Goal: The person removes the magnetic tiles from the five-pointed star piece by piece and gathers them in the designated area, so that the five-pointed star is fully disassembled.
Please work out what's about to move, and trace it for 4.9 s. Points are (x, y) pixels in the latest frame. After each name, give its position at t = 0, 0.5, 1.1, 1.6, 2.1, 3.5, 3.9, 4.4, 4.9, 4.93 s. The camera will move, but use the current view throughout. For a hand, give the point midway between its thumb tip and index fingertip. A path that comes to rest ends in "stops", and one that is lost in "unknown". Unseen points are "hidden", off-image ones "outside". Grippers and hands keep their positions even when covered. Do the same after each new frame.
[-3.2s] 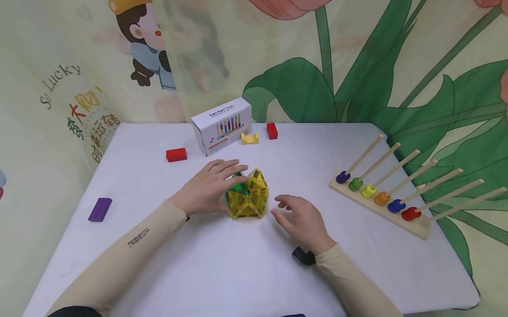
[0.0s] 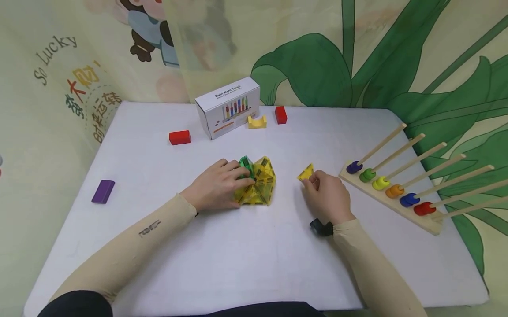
yellow and green magnetic tile star: (258, 180) (258, 178) (254, 172) (252, 171) stops
yellow right-triangle magnetic tile: hidden (250, 193) (250, 188) (252, 189) (255, 197) (255, 247) stops
right hand: (305, 185) (248, 208) (251, 200) (250, 196) (257, 203) (251, 191) (250, 188) (250, 189) (251, 195) (252, 196)

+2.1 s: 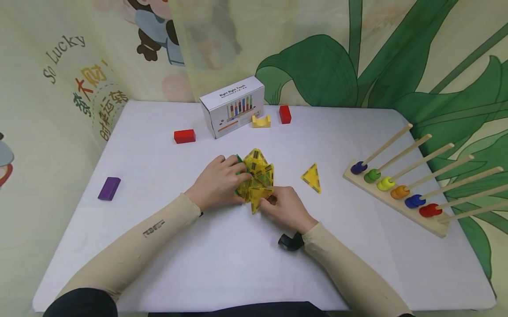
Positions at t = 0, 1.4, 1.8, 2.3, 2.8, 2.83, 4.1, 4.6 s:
yellow right-triangle magnetic tile: (258, 196) (258, 246) stops
yellow triangular magnetic tile: hidden (252, 191) (252, 190) (251, 191) (255, 194) (255, 194) (313, 221) (313, 222)
right hand: (260, 202) (255, 190) (254, 187) (253, 188) (255, 194) (256, 195) (325, 215) (319, 211)

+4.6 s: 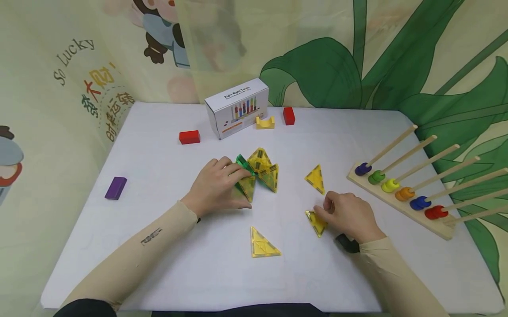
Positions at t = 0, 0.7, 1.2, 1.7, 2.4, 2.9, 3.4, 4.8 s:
yellow and green magnetic tile star: (257, 172) (256, 172) (254, 170) (254, 169) (251, 167) (247, 166) (245, 167) (250, 167)
yellow triangular magnetic tile: (247, 188) (248, 188) (248, 186) (247, 186) (251, 182) (254, 181) stops
left hand: (249, 190) (236, 158) (241, 160) (242, 161) (235, 164) (230, 167) (227, 170) (242, 183)
right hand: (322, 212) (295, 203) (248, 201) (248, 197) (253, 195) (257, 192) stops

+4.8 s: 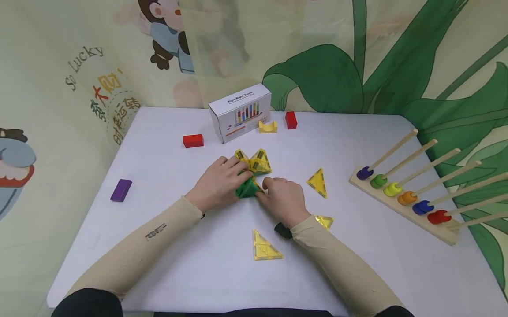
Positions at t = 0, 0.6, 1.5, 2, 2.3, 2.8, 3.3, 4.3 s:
yellow triangular magnetic tile: (259, 185) (258, 184) (260, 181) (278, 180) (286, 185) (287, 183) stops
right hand: (260, 193) (259, 191) (264, 189) (281, 192) (294, 196) (263, 182) (252, 182) (252, 181)

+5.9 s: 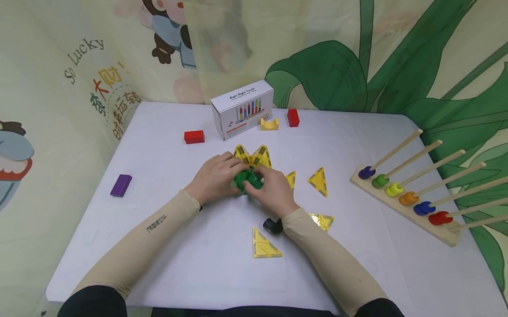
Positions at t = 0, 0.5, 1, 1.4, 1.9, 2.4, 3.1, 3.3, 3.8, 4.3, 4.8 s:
green right-triangle magnetic tile: hidden hidden hidden hidden hidden (249, 181) (246, 190) (250, 191) (254, 193) (247, 197) (198, 223)
teal-green triangular magnetic tile: (253, 180) (253, 182) (252, 180) (251, 180) (249, 179) (253, 182) (248, 188) (254, 191) (258, 193) (252, 196) (261, 209)
left hand: (245, 181) (244, 182) (245, 180) (245, 180) (245, 179) (245, 182) (246, 178) (246, 180) (243, 178) (242, 200) (189, 229)
right hand: (247, 179) (250, 182) (243, 179) (243, 181) (245, 188) (251, 183) (247, 180) (249, 182) (255, 185) (250, 193) (263, 202)

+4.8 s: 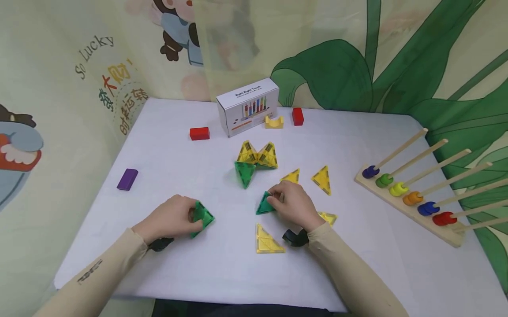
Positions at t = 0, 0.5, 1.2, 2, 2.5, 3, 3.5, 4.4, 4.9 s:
yellow and green magnetic tile star: (254, 161) (254, 161) (254, 161) (253, 161) (248, 158) stops
green right-triangle magnetic tile: (202, 217) (181, 230) stops
teal-green triangular magnetic tile: (265, 205) (274, 217) (269, 219) stops
left hand: (194, 223) (173, 223) (240, 148) (242, 157) (237, 159) (233, 164) (227, 164) (243, 172) (243, 173)
right hand: (267, 199) (282, 213) (269, 198) (242, 184) (248, 184) (255, 183) (258, 180) (254, 178) (254, 178)

